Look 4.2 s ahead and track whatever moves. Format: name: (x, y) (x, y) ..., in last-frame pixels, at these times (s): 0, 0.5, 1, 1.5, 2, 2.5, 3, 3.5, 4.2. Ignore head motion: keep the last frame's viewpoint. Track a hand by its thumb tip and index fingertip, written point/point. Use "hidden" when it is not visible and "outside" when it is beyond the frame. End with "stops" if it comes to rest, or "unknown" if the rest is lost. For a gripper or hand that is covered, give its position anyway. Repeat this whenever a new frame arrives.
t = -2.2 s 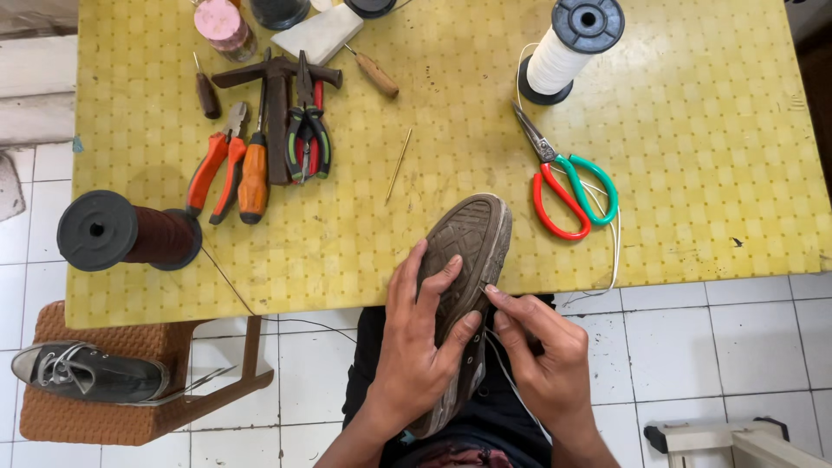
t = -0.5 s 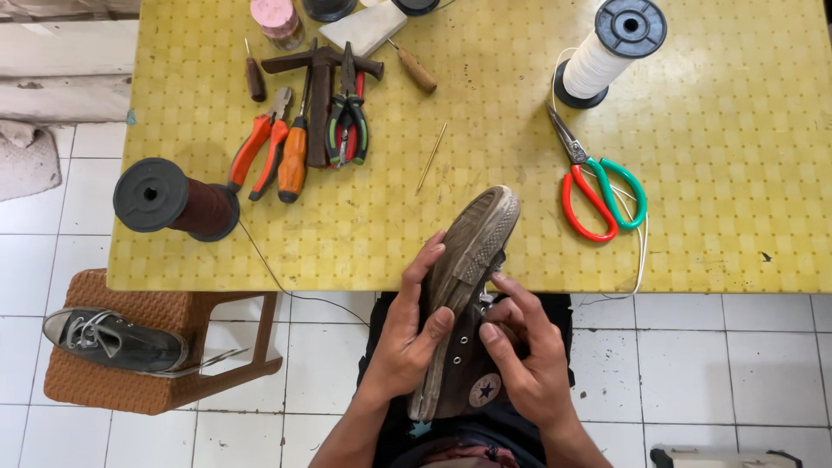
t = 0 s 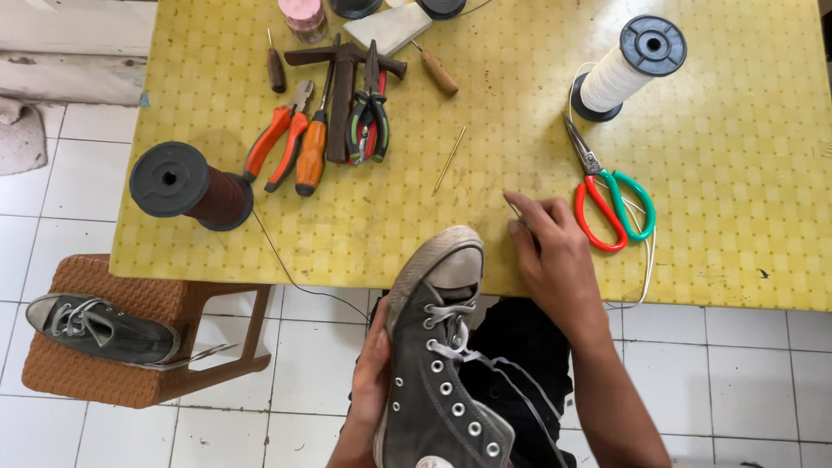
gray high-top sneaker: (435, 358) (398, 356) (416, 362) (404, 350) (416, 345) (400, 318) (398, 318) (447, 329) (450, 346)
thin gold pen refill: (450, 159) (450, 159) (459, 190) (471, 230) (504, 342) (467, 382) (504, 389) (538, 395) (559, 361)
awl with brown wooden handle: (523, 224) (498, 171) (504, 179) (510, 188) stops
left hand: (387, 343)/(391, 306) (347, 342)/(409, 318) (358, 362)/(357, 318) (367, 359)/(374, 367) (380, 333)/(369, 286) (393, 358)/(392, 299) (376, 339)/(335, 260) (482, 373)/(394, 269) (477, 406)/(404, 285)
right hand: (516, 232)/(509, 201) (489, 179)/(498, 146) (472, 177)/(458, 179) (476, 227)/(473, 224) (464, 372)/(494, 326) (431, 410)/(451, 377) (466, 461)/(496, 444) (515, 421)/(538, 387) (523, 367)/(517, 357)

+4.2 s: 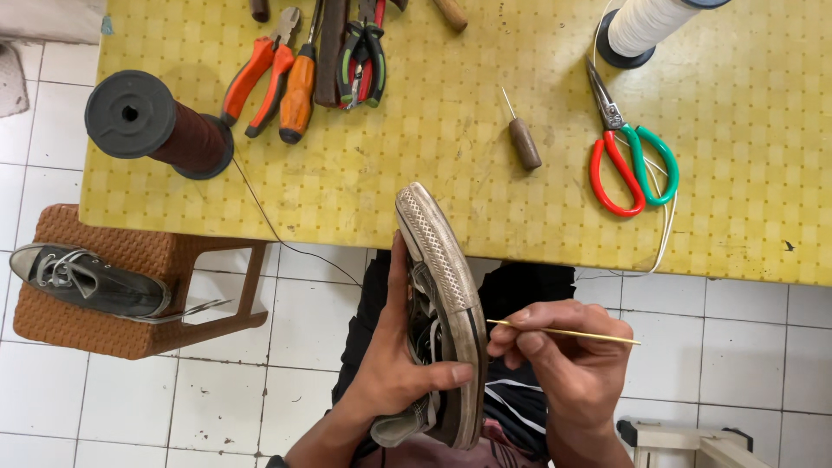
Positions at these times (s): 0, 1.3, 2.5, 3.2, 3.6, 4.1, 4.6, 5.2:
gray high-top sneaker: (445, 312) (430, 307) (425, 303) (428, 308) (419, 308) (411, 306) (407, 305) (402, 302)
thin gold pen refill: (563, 331) (551, 314) (541, 312) (543, 311) (534, 330) (529, 341) (522, 345) (520, 342)
left hand: (471, 376)/(398, 245) (461, 368)/(382, 242) (455, 358)/(381, 235) (459, 362)/(386, 234) (450, 354)/(372, 232) (442, 351)/(361, 233) (432, 343)/(349, 234) (427, 342)/(345, 235)
right hand: (523, 337)/(517, 326) (498, 321)/(498, 318) (489, 318)/(490, 315) (493, 315)/(493, 312) (484, 331)/(483, 330) (476, 343)/(477, 341) stops

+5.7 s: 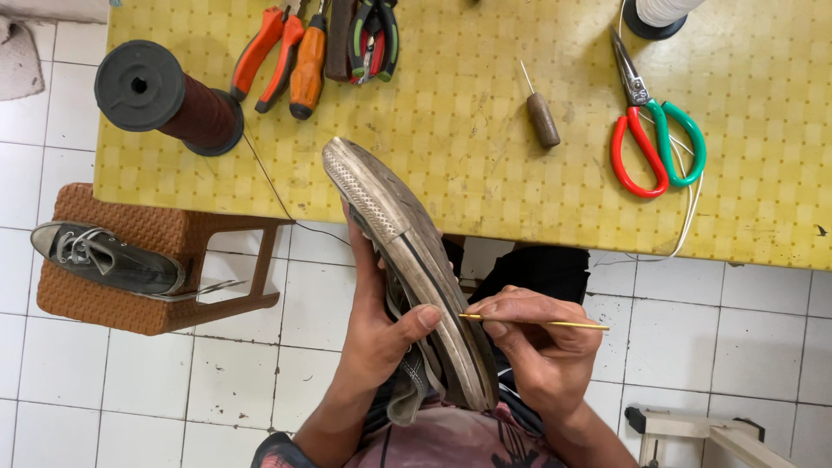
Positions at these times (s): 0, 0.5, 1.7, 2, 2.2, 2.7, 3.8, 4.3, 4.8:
gray high-top sneaker: (416, 276) (419, 273) (408, 264) (408, 264) (405, 261) (400, 258) (387, 252) (383, 244) (389, 234)
thin gold pen refill: (534, 322) (537, 311) (535, 318) (538, 316) (538, 316) (537, 316) (537, 330) (543, 342) (549, 349)
left hand: (436, 314)/(356, 211) (453, 324)/(355, 204) (442, 306)/(334, 204) (443, 308)/(331, 206) (441, 306)/(325, 206) (439, 300)/(320, 207) (423, 285)/(299, 208) (418, 269)/(298, 198) (420, 255)/(309, 184)
right hand: (488, 325)/(489, 325) (488, 314)/(488, 314) (488, 321)/(489, 322) (488, 318)/(489, 319) (489, 320)/(490, 321) (488, 320)/(490, 319) (488, 332)/(488, 333) (495, 344)/(492, 345) (500, 345)/(501, 343)

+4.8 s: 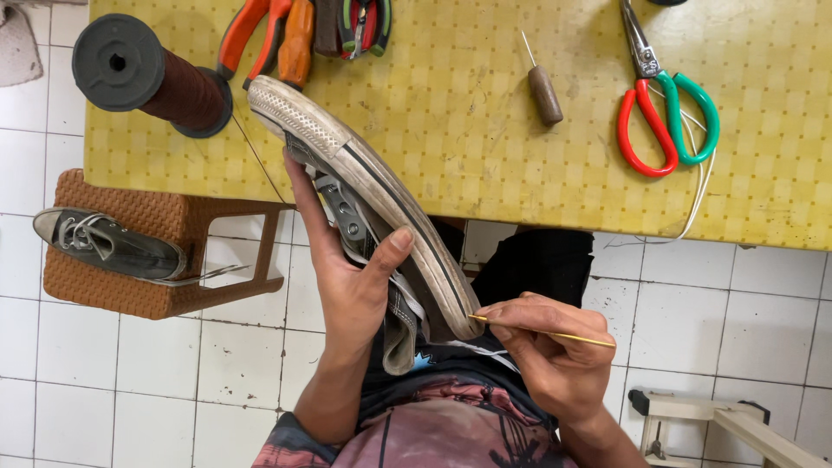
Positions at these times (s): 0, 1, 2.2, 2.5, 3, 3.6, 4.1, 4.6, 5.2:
gray high-top sneaker: (374, 214) (429, 185) (434, 173) (428, 175) (426, 172) (426, 171) (427, 170) (429, 171) (434, 174)
thin gold pen refill: (542, 331) (558, 283) (559, 261) (561, 267) (562, 274) (568, 280) (570, 282) (575, 293) (581, 302)
left hand: (406, 235)/(292, 163) (463, 314)/(391, 276) (503, 295)/(486, 276) (492, 299)/(467, 276) (501, 301)/(467, 279) (493, 293)/(483, 271) (491, 293)/(475, 278) (491, 293)/(480, 279) (492, 292)/(483, 285)
right hand: (493, 328)/(493, 326) (531, 274)/(537, 271) (537, 250)/(532, 251) (522, 262)/(521, 262) (511, 270)/(512, 269) (518, 276)/(520, 276) (520, 280)/(522, 279) (520, 288)/(525, 284) (522, 292)/(526, 291)

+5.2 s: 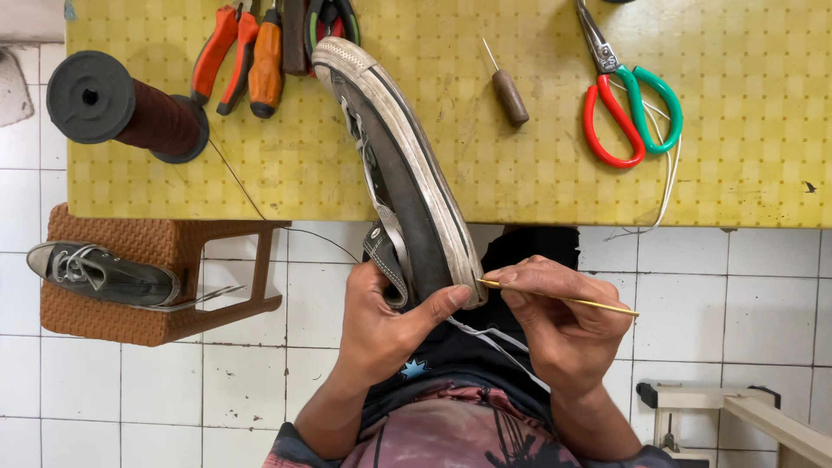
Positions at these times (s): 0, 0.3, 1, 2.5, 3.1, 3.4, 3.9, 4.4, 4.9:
gray high-top sneaker: (406, 182) (402, 183) (406, 185) (415, 228) (417, 224) (416, 223) (417, 227) (410, 248) (422, 305)
thin gold pen refill: (558, 298) (561, 309) (565, 304) (619, 357) (631, 372) (629, 380) (633, 390) (644, 412) outside
left hand: (470, 294)/(463, 287) (469, 291)/(460, 295) (469, 293)/(460, 280) (479, 350)/(429, 277) (476, 345)/(423, 274) (478, 341)/(425, 270) (479, 343)/(433, 278) (475, 363)/(435, 287) (481, 433)/(444, 347)
right hand: (501, 292)/(504, 290) (506, 302)/(510, 302) (509, 295)/(510, 292) (546, 344)/(549, 346) (545, 353)/(548, 355) (544, 359)/(549, 358) (544, 365)/(551, 359) (542, 396)/(555, 378) (555, 455)/(585, 449)

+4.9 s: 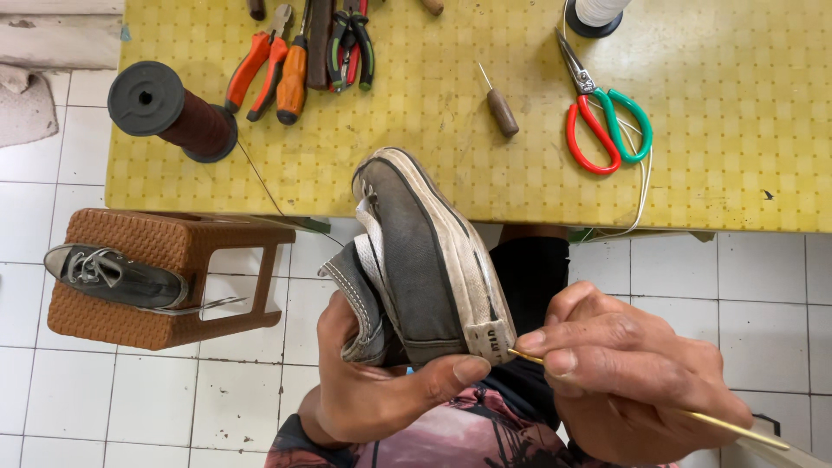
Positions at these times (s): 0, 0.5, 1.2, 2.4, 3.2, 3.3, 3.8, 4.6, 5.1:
gray high-top sneaker: (426, 260) (438, 312) (434, 289) (432, 278) (424, 270) (424, 271) (415, 268) (413, 261) (406, 234)
thin gold pen refill: (647, 399) (646, 440) (567, 357) (565, 293) (556, 292) (555, 291) (544, 294) (526, 285) (509, 230)
left hand: (476, 366)/(444, 298) (489, 387)/(467, 327) (457, 325)/(393, 277) (465, 319)/(466, 286) (458, 303)/(458, 273) (456, 302)/(459, 272) (444, 293)/(448, 264) (432, 273)/(423, 236) (417, 224)/(418, 203)
right hand: (538, 377)/(563, 369) (550, 396)/(562, 401) (505, 337)/(511, 341) (501, 288)/(511, 293) (499, 285)/(506, 288) (495, 285)/(504, 286) (488, 287)/(495, 287) (479, 278)/(482, 277) (462, 226)/(468, 223)

